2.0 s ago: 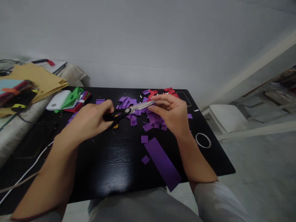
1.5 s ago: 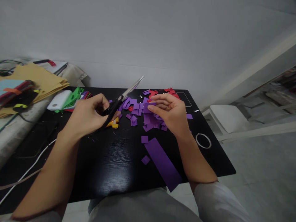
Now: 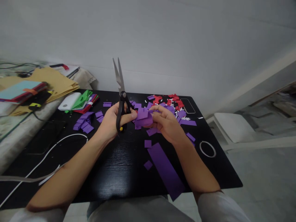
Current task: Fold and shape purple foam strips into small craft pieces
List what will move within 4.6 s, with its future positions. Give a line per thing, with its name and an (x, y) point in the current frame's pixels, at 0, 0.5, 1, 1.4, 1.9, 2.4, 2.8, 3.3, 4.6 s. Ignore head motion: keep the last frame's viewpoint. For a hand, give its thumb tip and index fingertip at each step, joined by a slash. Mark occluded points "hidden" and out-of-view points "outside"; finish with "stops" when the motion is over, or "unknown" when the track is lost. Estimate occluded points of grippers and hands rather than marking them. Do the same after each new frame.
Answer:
black-handled scissors: (123, 95) (112, 96) (121, 98) (120, 95) (125, 97) (125, 96) (127, 96) (118, 96) (131, 151)
folded purple foam strip: (144, 117) (142, 109) (144, 110) (146, 109) (142, 115) (140, 117) (140, 114) (143, 110) (150, 107)
left hand: (138, 116)/(129, 112) (134, 110)/(124, 110) (141, 115)/(128, 114) (136, 111)/(126, 113) (138, 122)/(131, 116) (137, 121)/(131, 115) (138, 115)/(132, 117) (140, 116)/(127, 110) (119, 156)/(122, 151)
right hand: (148, 112)/(150, 111) (139, 121)/(142, 114) (140, 116)/(142, 114) (146, 115)/(143, 113) (149, 117)/(141, 115) (143, 120)/(143, 110) (142, 119)/(150, 112) (143, 116)/(147, 109) (152, 116)/(153, 112)

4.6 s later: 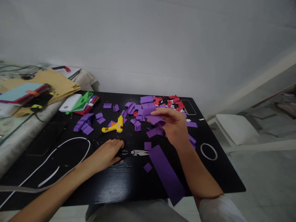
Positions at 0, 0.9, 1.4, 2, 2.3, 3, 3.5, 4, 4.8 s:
folded purple foam strip: (149, 109) (143, 114) (147, 113) (144, 111) (146, 112) (145, 112) (146, 112) (142, 112) (143, 115)
left hand: (118, 158)/(122, 153) (144, 120)/(139, 115) (142, 119)/(141, 118) (138, 117)/(139, 116) (141, 118)/(139, 118) (141, 117)/(140, 119) (141, 118)/(140, 120) (140, 115)/(138, 117) (140, 114)/(138, 120)
right hand: (151, 119)/(152, 115) (150, 119)/(148, 116) (143, 120)/(155, 116) (141, 121)/(149, 110) (142, 119)/(145, 121) (142, 119)/(146, 123) (144, 120)/(147, 122) (145, 121)/(149, 113) (150, 121)/(141, 118)

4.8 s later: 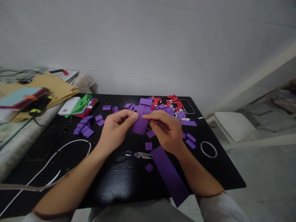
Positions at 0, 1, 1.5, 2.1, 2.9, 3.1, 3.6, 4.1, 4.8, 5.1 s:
black-handled scissors: (134, 155) (134, 155) (134, 155) (134, 154) (125, 137) (123, 132) (127, 130) stops
folded purple foam strip: (143, 116) (142, 126) (142, 130) (151, 113) (159, 104) (150, 108) (140, 120) stops
left hand: (139, 115)/(138, 121) (141, 125)/(139, 122) (137, 126)/(140, 121) (121, 154)/(125, 151) unknown
right hand: (150, 121)/(141, 119) (144, 125)/(145, 125) (143, 129)/(144, 130) (151, 115)/(153, 111) (159, 108)/(163, 105) (153, 112)/(156, 110) (145, 122)/(145, 123) (145, 125)/(143, 123) (144, 124)/(147, 123) (144, 123)/(147, 122)

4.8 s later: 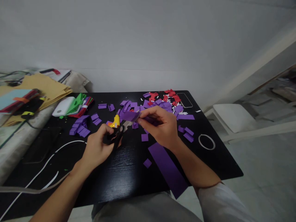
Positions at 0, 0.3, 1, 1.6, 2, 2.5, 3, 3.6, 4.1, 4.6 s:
black-handled scissors: (122, 128) (122, 128) (126, 140) (128, 138) (121, 126) (123, 125) (123, 125) (124, 125) (121, 128) (133, 148)
folded purple foam strip: (131, 116) (131, 116) (145, 113) (147, 110) (144, 109) (142, 110) (142, 109) (142, 110) (146, 109) (144, 113)
left hand: (119, 137)/(111, 136) (119, 137)/(112, 137) (123, 147)/(115, 146) (126, 149)/(116, 146) (118, 137)/(108, 132) (120, 137)/(110, 132) (120, 137)/(111, 133) (119, 136)/(110, 134) (122, 139)/(109, 141) (123, 155)/(123, 152)
right hand: (137, 121)/(140, 119) (137, 119)/(140, 118) (141, 114)/(148, 104) (143, 112)/(149, 104) (142, 112)/(150, 105) (140, 113)/(146, 110) (141, 113)/(146, 110) (140, 113)/(146, 111) (146, 109)/(150, 107) (141, 113)/(146, 105)

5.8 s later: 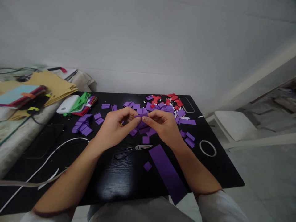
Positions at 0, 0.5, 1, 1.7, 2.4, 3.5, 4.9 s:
folded purple foam strip: (143, 118) (137, 117) (140, 115) (142, 115) (141, 114) (141, 115) (147, 126)
left hand: (140, 118)/(137, 122) (132, 110)/(131, 113) (138, 116)/(133, 103) (139, 119)/(139, 108) (140, 119)/(138, 115) (142, 120)/(139, 120) (126, 138)/(128, 137)
right hand: (139, 120)/(144, 121) (143, 131)/(141, 110) (140, 125)/(140, 119) (141, 122)/(142, 109) (142, 121)/(145, 116) (141, 120)/(144, 116) (144, 130)/(145, 124)

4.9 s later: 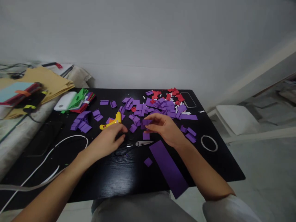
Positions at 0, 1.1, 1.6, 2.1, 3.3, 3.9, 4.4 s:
black-handled scissors: (135, 144) (126, 134) (137, 138) (139, 138) stops
folded purple foam strip: (147, 122) (150, 127) (152, 127) (152, 127) (153, 126) stops
left hand: (125, 135)/(127, 133) (119, 150)/(114, 148) (131, 152)/(124, 147) (131, 152)/(126, 147) (131, 150)/(126, 148) stops
right hand: (144, 127)/(145, 120) (151, 127)/(153, 125) (151, 128)/(155, 127) stops

